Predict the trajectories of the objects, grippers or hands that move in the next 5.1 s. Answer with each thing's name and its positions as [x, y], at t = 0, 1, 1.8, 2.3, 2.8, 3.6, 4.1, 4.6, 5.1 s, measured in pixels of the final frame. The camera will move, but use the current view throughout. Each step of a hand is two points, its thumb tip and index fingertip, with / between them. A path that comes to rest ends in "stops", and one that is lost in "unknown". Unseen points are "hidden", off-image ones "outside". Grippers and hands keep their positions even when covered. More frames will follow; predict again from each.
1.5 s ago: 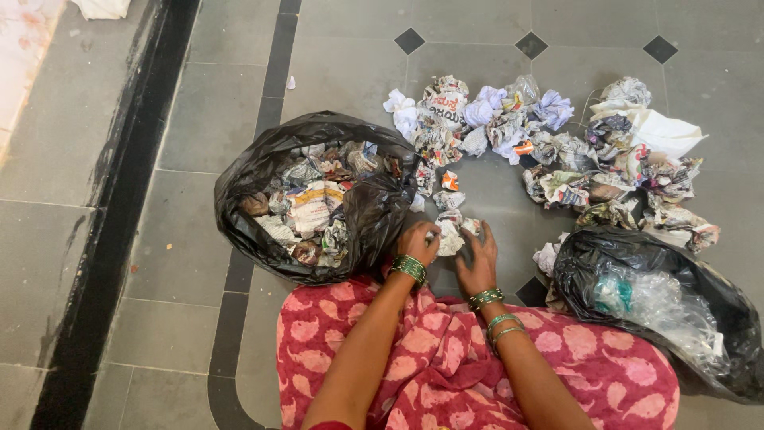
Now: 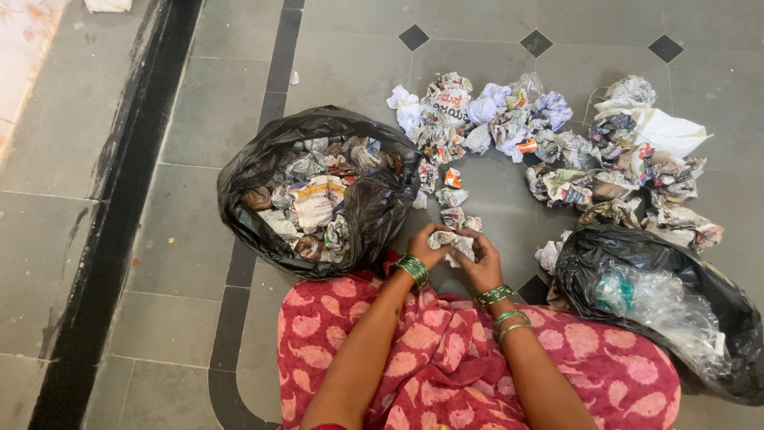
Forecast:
crumpled white paper scrap: [451, 244] [459, 241] [444, 243] [467, 236] [443, 247] [449, 244] [462, 246] [454, 244] [462, 247]
left hand: [452, 247]/[447, 231] [440, 227]/[437, 226] [432, 235]/[428, 215] [454, 237]/[459, 231] [442, 245]/[443, 232] [455, 241]/[453, 233] [455, 240]/[463, 236] [460, 241]/[464, 234] [466, 247]/[464, 246]
right hand: [457, 253]/[461, 238] [475, 238]/[473, 243] [444, 259]/[450, 234] [471, 242]/[470, 231] [448, 260]/[440, 234] [457, 255]/[448, 230] [460, 253]/[457, 231] [453, 254]/[457, 224] [463, 253]/[464, 247]

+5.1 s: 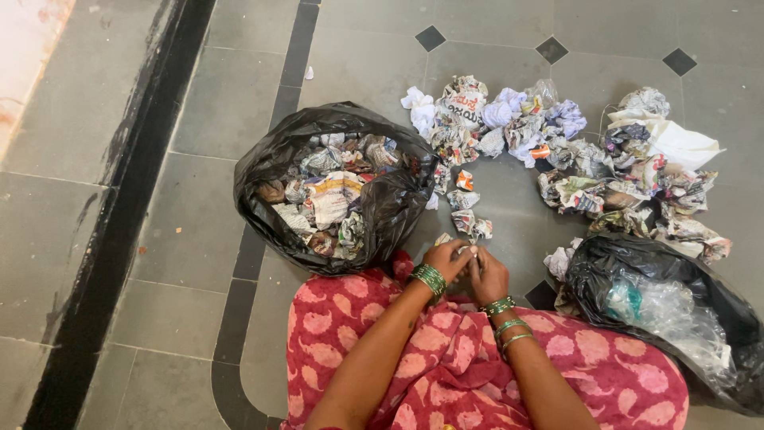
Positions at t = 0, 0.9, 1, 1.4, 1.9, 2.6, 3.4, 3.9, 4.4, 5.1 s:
crumpled white paper scrap: [470, 251] [462, 228] [453, 219] [370, 169] hidden hidden hidden hidden hidden hidden
crumpled printed newspaper scrap: [463, 220] hidden hidden hidden hidden [468, 230] [465, 241] stops
left hand: [474, 250]/[471, 249] [409, 218]/[410, 207] [379, 211]/[364, 191] [421, 240]/[410, 212] [416, 228]/[404, 214] [463, 265]/[464, 241] [461, 242]/[458, 240] [466, 243]/[461, 238] [449, 230]/[445, 227] [463, 238]/[454, 238]
right hand: [471, 256]/[472, 251] [459, 227]/[457, 224] [451, 214]/[450, 218] [365, 175]/[367, 164] [408, 172]/[401, 156] [481, 251]/[477, 231] [482, 248]/[478, 246] [480, 254]/[480, 250] [482, 251]/[495, 234] [468, 257]/[473, 242]

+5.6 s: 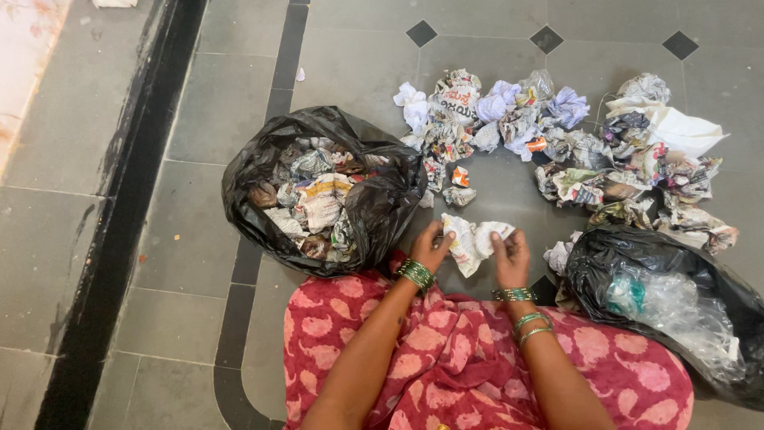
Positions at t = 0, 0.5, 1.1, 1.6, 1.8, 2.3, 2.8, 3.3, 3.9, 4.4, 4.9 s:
crumpled printed newspaper scrap: [474, 241] [474, 236] [459, 242] [462, 256] [458, 250] [457, 243] [460, 244] [468, 249] [464, 234] [379, 167] hidden
left hand: [453, 234]/[448, 230] [443, 228]/[440, 220] [466, 250]/[457, 228] [456, 243]/[465, 240] [458, 241]/[462, 238] [468, 249]/[465, 238] [460, 246]/[457, 233] [465, 252]/[465, 236] [461, 233]/[463, 227] [395, 217]/[382, 201] [404, 218]/[390, 195]
right hand: [493, 234]/[495, 233] [501, 232]/[508, 230] [462, 259]/[465, 238] [470, 254]/[474, 247] [470, 255]/[467, 241] [472, 249]/[474, 239] [467, 251]/[473, 245] [473, 253]/[477, 243] [470, 238]/[470, 234] [390, 177]/[387, 166] [404, 182]/[391, 171]

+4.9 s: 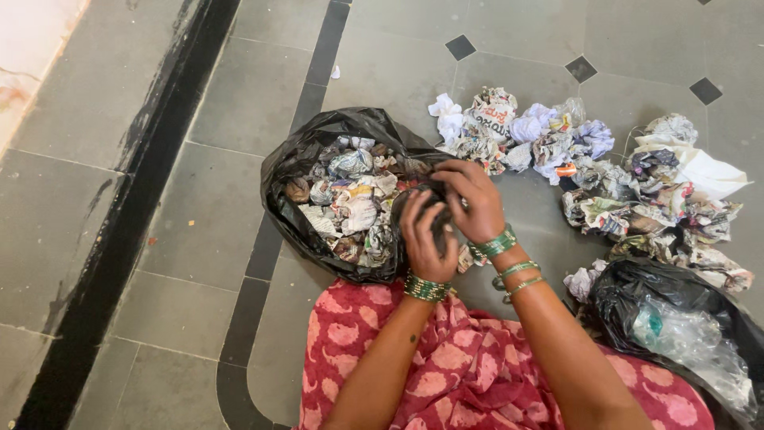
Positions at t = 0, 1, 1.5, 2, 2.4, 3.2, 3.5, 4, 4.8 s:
orange and white paper scrap: hidden [486, 197] [499, 254] [494, 258] [494, 262] [495, 251] [490, 255] [479, 259] [374, 189]
left hand: [446, 226]/[437, 201] [486, 274]/[490, 246] [500, 262]/[497, 239] [492, 256]/[497, 246] [489, 261]/[494, 247] [493, 260]/[495, 241] [500, 256]/[497, 241] [483, 260]/[481, 244] [411, 237]/[394, 213]
right hand: [450, 189]/[439, 177] [487, 202]/[482, 189] [500, 263]/[507, 239] [507, 261]/[501, 251] [496, 265]/[495, 245] [499, 262]/[504, 247] [500, 271]/[504, 248] [483, 272]/[488, 252] [400, 196]/[382, 170]

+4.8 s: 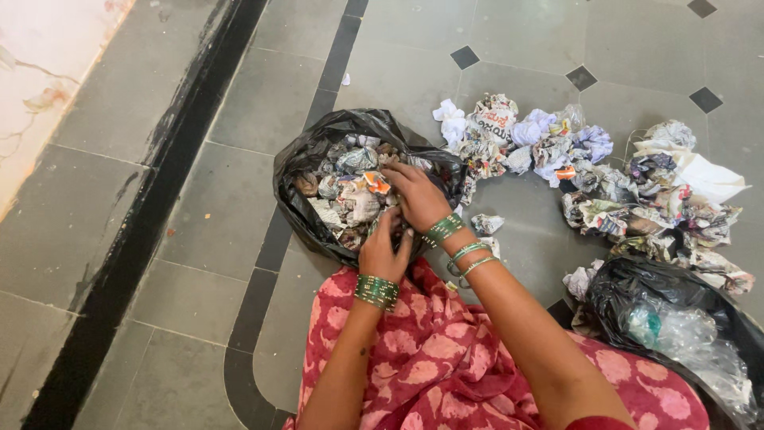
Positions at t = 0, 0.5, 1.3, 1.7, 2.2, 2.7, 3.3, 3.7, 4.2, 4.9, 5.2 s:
orange and white paper scrap: [565, 172] [565, 172] [543, 206] [532, 223] [504, 249] [501, 248] [497, 248] [503, 248] [500, 249] [515, 226] [457, 170]
left hand: [410, 227]/[395, 205] [492, 241]/[492, 233] [502, 274]/[503, 255] [506, 256]/[501, 244] [501, 250]/[499, 241] [500, 246]/[501, 237] [500, 252]/[499, 226] [504, 253]/[500, 238] [499, 251]/[497, 239] [505, 230]/[505, 212] [469, 223]/[453, 204]
right hand: [401, 189]/[384, 164] [495, 197]/[485, 187] [563, 196]/[557, 181] [534, 230]/[533, 215] [504, 254]/[505, 238] [506, 253]/[507, 246] [500, 259]/[502, 238] [504, 255]/[509, 243] [505, 251]/[506, 240] [516, 235]/[523, 219] [461, 179]/[466, 156]

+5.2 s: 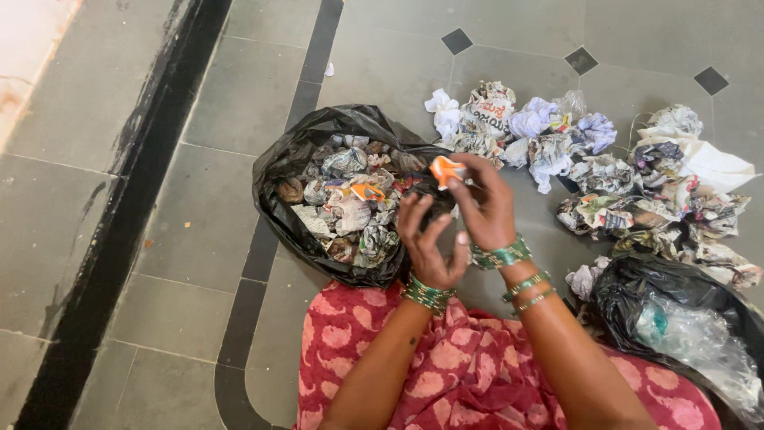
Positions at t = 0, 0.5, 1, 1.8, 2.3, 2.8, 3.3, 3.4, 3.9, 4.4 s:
orange and white paper scrap: [446, 171] [356, 159] stops
bunch of crumpled newspaper and white paper: [485, 122] [485, 122] [485, 122] [482, 127] [516, 188] [540, 191] stops
crumpled newspaper with yellow print: hidden hidden hidden hidden [512, 242] [495, 245] [495, 245] [495, 245] [505, 246] [511, 236]
crumpled grey newspaper ball: hidden hidden hidden [440, 148] [440, 148] [440, 144] [476, 185] [490, 188] stops
left hand: [461, 231]/[443, 213] [495, 237]/[489, 221] [493, 263]/[485, 229] [494, 272]/[486, 241] [489, 269]/[480, 236] [488, 265]/[479, 233] [480, 253]/[471, 224] [480, 252]/[472, 226] [475, 249]/[472, 222] [496, 245]/[482, 211]
right hand: [451, 182]/[456, 158] [453, 174]/[447, 160] [494, 174]/[493, 152] [457, 165]/[459, 132] [498, 224]/[500, 199] [458, 179]/[449, 153] [493, 227]/[487, 216] [505, 244]/[497, 229] [513, 269]/[521, 247] [524, 252]/[525, 239]

